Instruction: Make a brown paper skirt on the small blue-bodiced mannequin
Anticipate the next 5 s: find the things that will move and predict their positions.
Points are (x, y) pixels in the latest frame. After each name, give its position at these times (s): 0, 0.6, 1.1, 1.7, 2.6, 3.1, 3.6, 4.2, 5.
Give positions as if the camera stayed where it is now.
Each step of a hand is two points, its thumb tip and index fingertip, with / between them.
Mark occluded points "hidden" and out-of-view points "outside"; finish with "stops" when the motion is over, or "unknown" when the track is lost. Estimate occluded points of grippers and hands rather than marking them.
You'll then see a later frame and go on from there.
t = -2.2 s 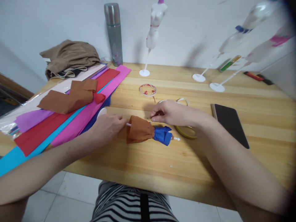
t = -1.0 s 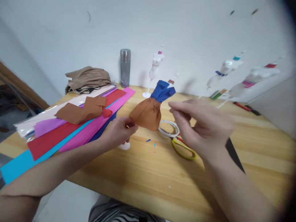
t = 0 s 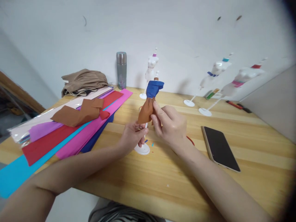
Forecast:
small mannequin with blue bodice and brown skirt: (149, 108) (152, 109) (150, 109) (145, 108) (151, 110) (144, 142) (144, 137) (144, 139) (144, 139)
left hand: (149, 129)/(145, 129) (151, 131)/(146, 133) (153, 132)/(146, 133) (151, 130)/(146, 131) (148, 130)/(147, 132) (124, 135)/(120, 140) (124, 127)/(130, 130) (125, 116)/(129, 118) (129, 115)/(132, 115)
right hand: (154, 115)/(148, 102) (154, 115)/(149, 101) (158, 116)/(151, 103) (167, 105)/(159, 102) (171, 102)/(166, 98) (192, 94)/(188, 88) (182, 118)/(178, 121) (182, 123)/(180, 124) (178, 128)/(171, 132)

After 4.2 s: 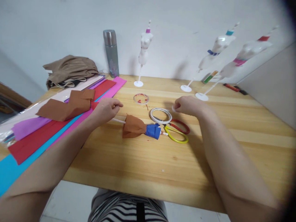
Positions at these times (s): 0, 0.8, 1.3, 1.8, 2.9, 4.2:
white tape roll: (160, 115) (160, 115) (155, 105) (156, 104) (154, 103) (150, 103)
left hand: (117, 106)/(122, 108) (121, 105)/(125, 104) (135, 107)/(143, 100) (143, 104)/(149, 105) (139, 106)/(141, 106) (134, 109)/(133, 113)
right hand: (178, 110)/(175, 111) (173, 115)/(167, 119) (164, 110)/(168, 113) (165, 109)/(168, 110) (161, 109)/(162, 109) (159, 108)/(160, 110)

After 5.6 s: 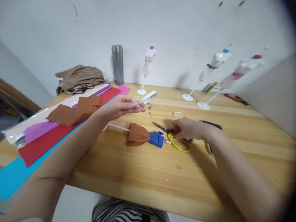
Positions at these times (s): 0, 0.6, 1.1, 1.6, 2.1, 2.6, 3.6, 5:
white tape roll: (147, 98) (145, 96) (153, 98) (157, 102) (154, 104) (152, 103) (158, 112) (167, 115)
scissors with red and yellow handles: (173, 137) (181, 126) (177, 125) (176, 122) (174, 123) (169, 125) (158, 118) (158, 118)
left hand: (140, 107)/(136, 108) (137, 102)/(136, 105) (144, 105)/(142, 108) (149, 111)/(146, 113) (149, 111)/(146, 114) (152, 111)/(147, 114) (144, 119)/(141, 122) (150, 133)/(147, 137)
right hand: (176, 137)/(180, 135) (177, 127)/(176, 119) (189, 120)/(159, 128) (187, 113)/(160, 123) (179, 115)/(161, 123) (164, 120)/(159, 126) unknown

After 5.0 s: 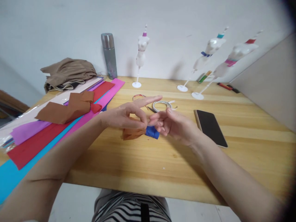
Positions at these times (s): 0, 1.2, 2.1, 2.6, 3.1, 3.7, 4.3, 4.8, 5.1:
short strip of tape: (149, 121) (151, 122) (151, 122) (153, 117) (156, 111) (150, 119) (139, 147) (132, 148) (135, 140)
left hand: (145, 126)/(143, 129) (145, 125)/(140, 128) (146, 125)/(144, 129) (147, 121)/(142, 124) (147, 128)/(150, 112) (121, 107)/(123, 106) (128, 141)/(127, 139) (132, 134)/(128, 137) (131, 133)/(125, 135)
right hand: (164, 108)/(151, 119) (155, 118)/(159, 121) (153, 119)/(159, 121) (155, 115)/(161, 118) (157, 108)/(164, 114) (155, 119)/(163, 122) (145, 161)/(152, 160) (138, 163)/(146, 164) (140, 158)/(149, 162)

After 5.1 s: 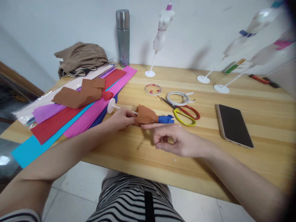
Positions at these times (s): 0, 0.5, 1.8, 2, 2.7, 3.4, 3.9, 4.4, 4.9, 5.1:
small mannequin with blue bodice and brown skirt: (148, 117) (146, 116) (147, 116) (147, 116) (147, 116) (144, 116) (146, 116) (152, 112) (159, 106) (158, 106)
short strip of tape: (147, 128) (157, 122) (151, 127) (153, 130) hidden hidden hidden hidden hidden hidden
left hand: (142, 121)/(136, 123) (140, 121)/(133, 123) (145, 131)/(140, 137) (145, 133)/(139, 138) (143, 142)/(138, 152) (146, 149)/(136, 156) (127, 120)/(125, 125) unknown
right hand: (152, 147)/(161, 151) (162, 138)/(172, 141) (155, 127)/(162, 132) (157, 128)/(161, 132) (161, 133)/(158, 135) (144, 121)/(147, 123) (152, 116)/(154, 120) (155, 106)/(162, 110) (162, 101)/(169, 104) (162, 102)/(169, 105)

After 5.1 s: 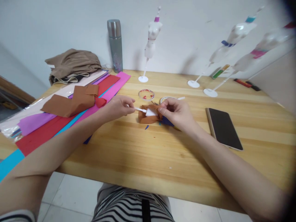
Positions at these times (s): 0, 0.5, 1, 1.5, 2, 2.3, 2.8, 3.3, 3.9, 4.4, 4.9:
short strip of tape: hidden (155, 129) (157, 124) (157, 122) (156, 122) (159, 121) (155, 119) (153, 119) (156, 119) stops
left hand: (135, 111)/(132, 113) (156, 130)/(155, 136) (157, 125)/(155, 131) (155, 124)/(154, 129) (153, 125)/(153, 131) (156, 125)/(155, 131) (151, 123)/(151, 129) (146, 124)/(146, 129) (153, 123)/(152, 130) (156, 123)/(156, 127) (156, 124)/(154, 129)

